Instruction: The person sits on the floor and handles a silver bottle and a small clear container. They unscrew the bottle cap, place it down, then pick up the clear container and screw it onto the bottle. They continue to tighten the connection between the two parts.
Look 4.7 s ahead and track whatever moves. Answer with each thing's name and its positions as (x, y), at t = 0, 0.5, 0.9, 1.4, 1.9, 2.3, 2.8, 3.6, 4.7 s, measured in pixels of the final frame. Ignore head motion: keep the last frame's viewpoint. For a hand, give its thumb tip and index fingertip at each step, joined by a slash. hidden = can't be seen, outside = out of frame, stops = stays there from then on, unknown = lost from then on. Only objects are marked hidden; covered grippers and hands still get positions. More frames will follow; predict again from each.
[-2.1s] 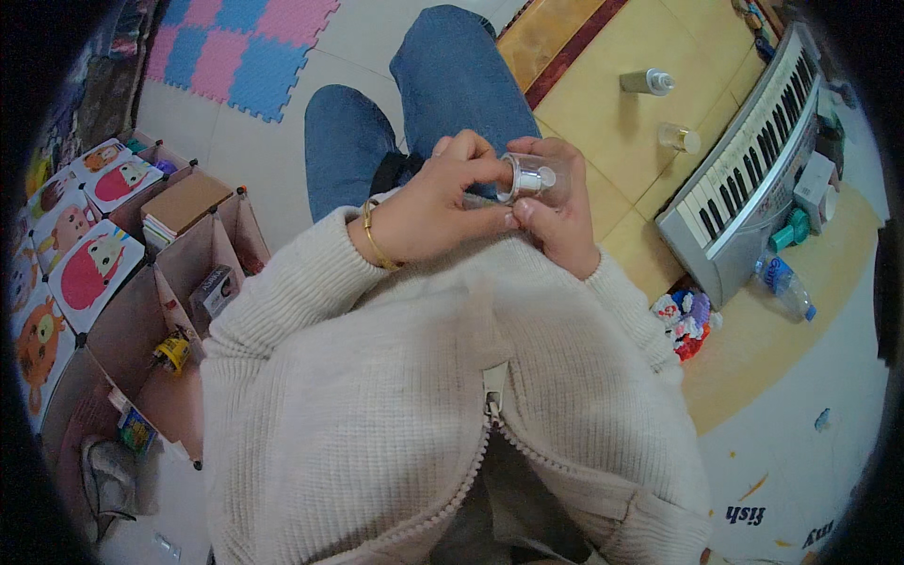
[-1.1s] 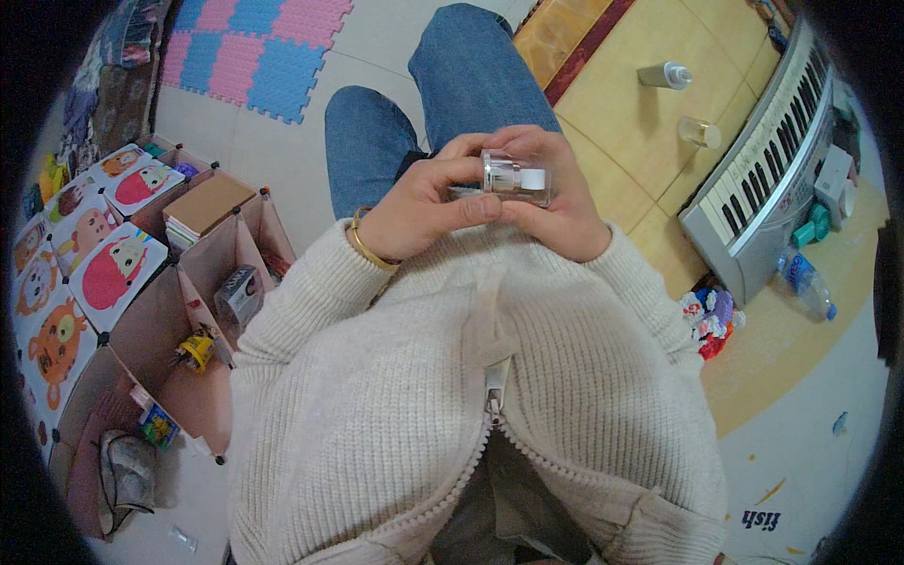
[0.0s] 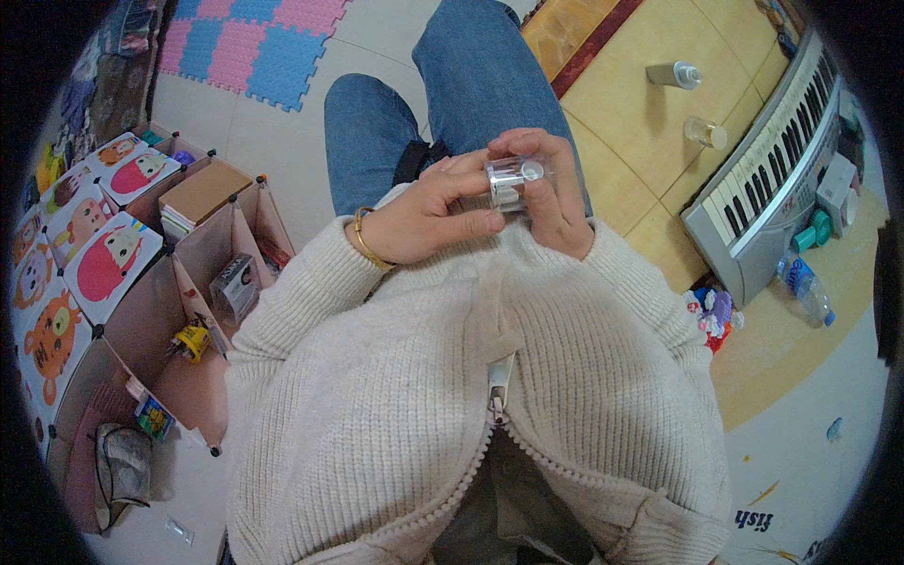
clear plastic cap: (527, 182) (522, 186) (513, 201) (525, 249) (532, 190) (513, 166) (504, 146) (485, 156) (463, 182)
shiny silver bottle collar: (504, 185) (504, 190) (489, 198) (499, 242) (509, 187) (501, 166) (493, 145) (498, 151) (480, 177)
left hand: (502, 226)/(523, 193) (495, 235)/(513, 189) (501, 254)/(505, 206) (496, 285)/(493, 249) (520, 224)/(505, 204) (530, 197)/(506, 180) (522, 168)/(498, 158) (513, 187)/(491, 106) (498, 191)/(483, 144)
right hand: (530, 186)/(514, 142) (547, 176)/(517, 135) (490, 225)/(500, 170) (491, 287)/(509, 218) (505, 231)/(500, 163) (502, 179)/(502, 138) (494, 151)/(503, 117) (456, 192)/(498, 116) (491, 200)/(494, 195)

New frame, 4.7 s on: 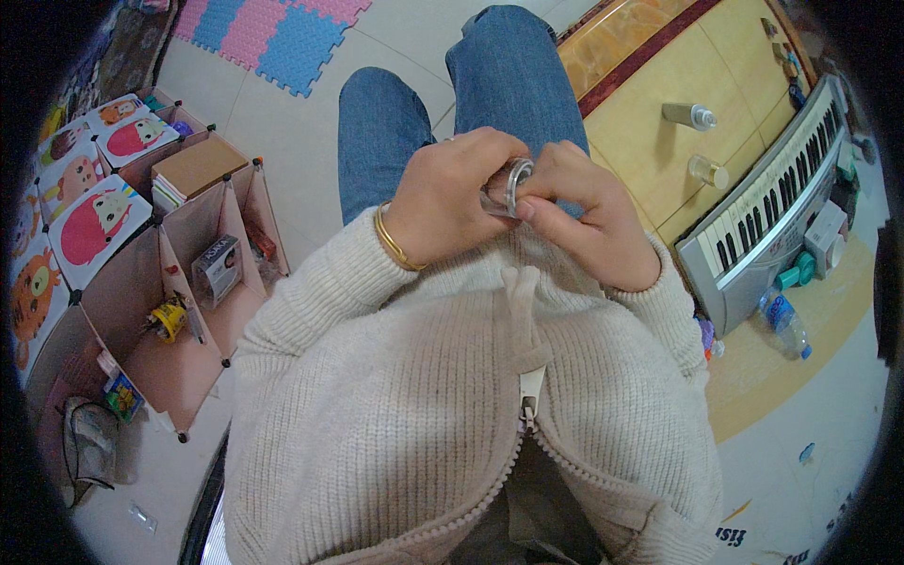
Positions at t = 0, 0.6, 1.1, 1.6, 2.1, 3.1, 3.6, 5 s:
clear plastic cap: (496, 191) (494, 195) (498, 180) (500, 189) (514, 204) (504, 230) (499, 222) (524, 161)
shiny silver bottle collar: (516, 188) (506, 193) (517, 176) (517, 192) (528, 207) (513, 232) (508, 225) (538, 166)
left hand: (527, 204)/(522, 157) (501, 195)/(506, 163) (539, 220)/(524, 153) (541, 238)/(536, 164) (523, 210)/(543, 170) (504, 188)/(504, 190) (500, 170)/(497, 187) (525, 113)/(522, 121)
right hand: (527, 212)/(530, 208) (518, 204)/(514, 205) (555, 171)/(572, 154) (549, 178)/(563, 161) (517, 195)/(527, 159) (496, 217)/(510, 212) (501, 219)/(517, 212) (552, 182)/(536, 131)

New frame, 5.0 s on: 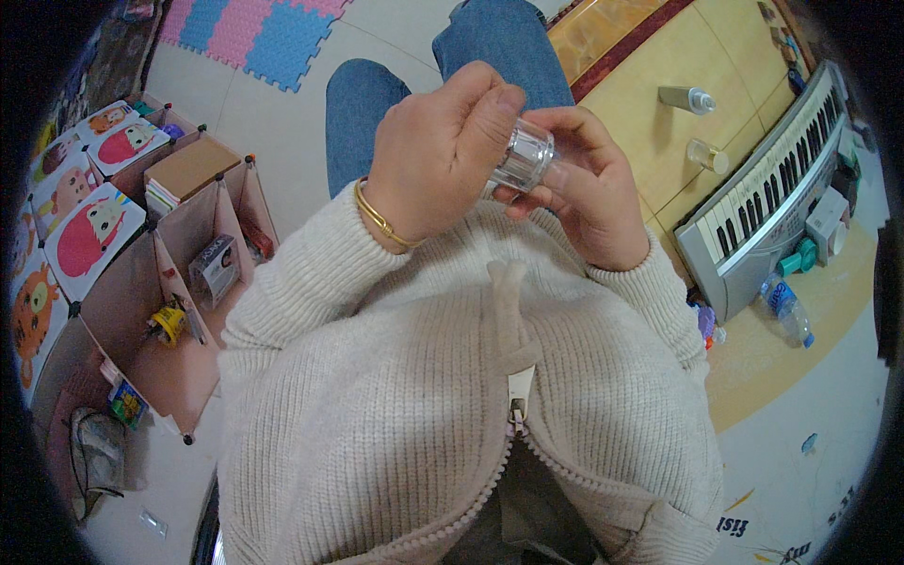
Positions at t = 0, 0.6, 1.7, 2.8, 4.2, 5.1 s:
clear plastic cap: (511, 151) (504, 160) (496, 148) (656, 154) (679, 170) (640, 158)
shiny silver bottle collar: (527, 155) (518, 163) (498, 147) (659, 149) (676, 150) (641, 146)
left hand: (510, 101)/(508, 109) (500, 121)/(497, 125) (529, 183)/(527, 127) (522, 173)/(522, 148) (528, 154)/(527, 133) (529, 169)/(529, 147)
right hand: (542, 172)/(524, 118) (537, 169)/(524, 132) (538, 156)/(540, 120) (633, 153)/(663, 151) (657, 160)/(700, 155) (623, 148)/(656, 136)

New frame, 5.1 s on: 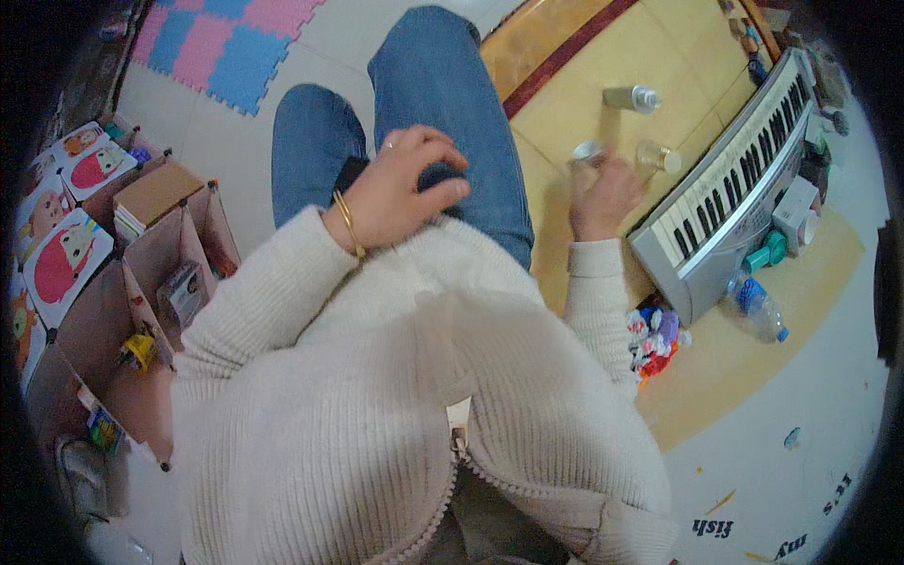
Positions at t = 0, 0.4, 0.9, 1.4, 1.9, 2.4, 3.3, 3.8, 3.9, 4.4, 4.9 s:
clear plastic cap: (586, 164) (609, 175) (544, 161) (490, 199) (457, 201) (458, 223) (444, 245) (446, 232) (444, 233) (443, 222) (464, 188)
shiny silver bottle collar: (586, 151) (610, 159) (550, 148) (492, 185) (475, 193) (475, 219) (461, 243) (461, 229) (461, 229) (492, 216) (557, 182)
left hand: (455, 185)/(457, 162) (448, 182)/(450, 164) (486, 192)/(483, 140) (504, 224)/(511, 177) (473, 224)/(482, 162) (475, 255)/(467, 205) (455, 275)/(462, 219) (463, 264)/(452, 214) (463, 264)/(451, 219) (458, 243)/(439, 207) (473, 223)/(474, 164)
right hand: (567, 155)/(603, 139) (574, 178)/(622, 159) (517, 169)/(545, 135) (470, 242)/(498, 142) (478, 226)/(487, 208) (507, 210)/(501, 219) (477, 269)/(469, 257) (487, 251)/(478, 235) (486, 249)/(479, 235) (509, 220)/(512, 214) (577, 178)/(576, 182)

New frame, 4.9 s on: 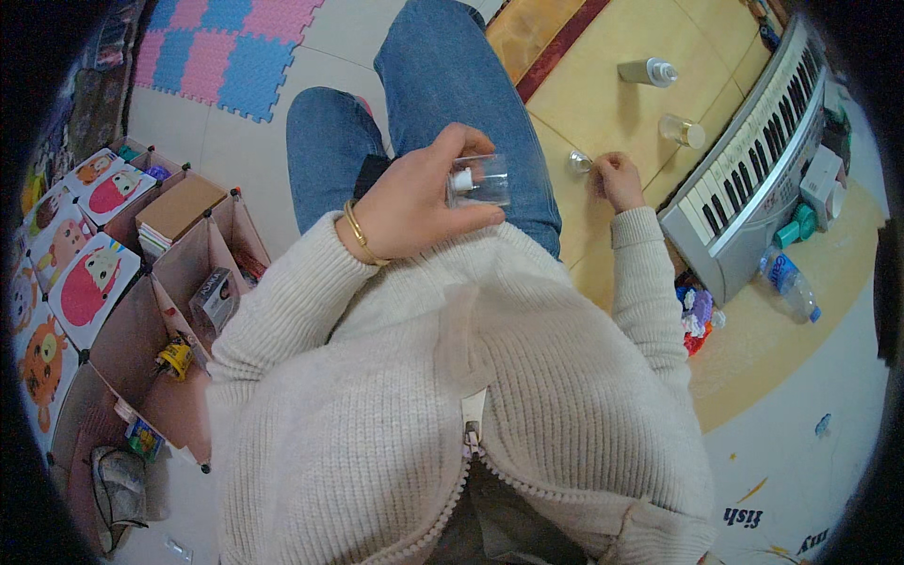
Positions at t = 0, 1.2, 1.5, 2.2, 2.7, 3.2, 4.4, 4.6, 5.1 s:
clear plastic cap: (480, 181) hidden hidden (572, 210) hidden hidden hidden hidden hidden
shiny silver bottle collar: (579, 162) (617, 190) (626, 173) (660, 70) (647, 98) (633, 168) (575, 115) (552, 176) (537, 198)
silver pump bottle: (646, 72) (646, 72) (646, 72) (639, 70) (586, 96) (532, 218) (503, 164) (460, 224) (466, 219)
left hand: (493, 216)/(489, 155) (585, 177)/(601, 137) (570, 185)/(593, 147) (555, 160)/(561, 130) (562, 133)/(547, 72) (521, 192)/(551, 234) (521, 199)/(505, 125) (487, 240)/(496, 230) (479, 266)/(488, 197)
right hand: (598, 157)/(598, 161) (614, 185)/(642, 178) (613, 168)/(636, 161) (637, 65)/(660, 61) (601, 101)/(618, 75) (684, 212)/(581, 113) (584, 130)/(541, 90) (535, 221)/(539, 152) (497, 225)/(537, 207)

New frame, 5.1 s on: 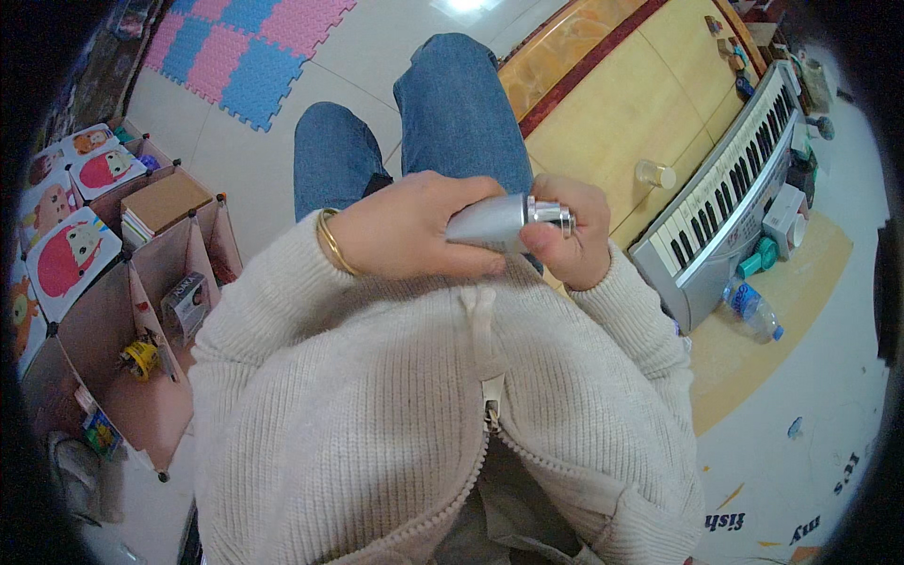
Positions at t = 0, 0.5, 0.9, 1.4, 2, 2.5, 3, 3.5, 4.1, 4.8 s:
shiny silver bottle collar: (545, 213) (544, 206) (534, 185) (511, 195) (526, 188) (547, 213) (580, 206) (547, 219) (583, 203) (554, 229)
silver pump bottle: (489, 223) (487, 234) (503, 196) (470, 219) (477, 214) (481, 248) (478, 250) (479, 251) (477, 238) (474, 221)
left hand: (491, 268)/(501, 211) (499, 201)/(494, 248) (497, 224)/(503, 158) (504, 229)/(493, 232) (487, 220)/(495, 223) (480, 228)/(516, 268) (476, 228)/(517, 277) (481, 242)/(513, 274) (476, 282)/(502, 238) (484, 268)/(489, 210)
right hand: (513, 232)/(542, 222) (541, 177)/(544, 204) (532, 156)/(525, 182) (506, 163)/(514, 189) (524, 158)/(527, 189) (558, 205)/(542, 206) (597, 197)/(561, 197) (542, 224)/(538, 211) (578, 212)/(570, 164) (542, 213)/(542, 168)

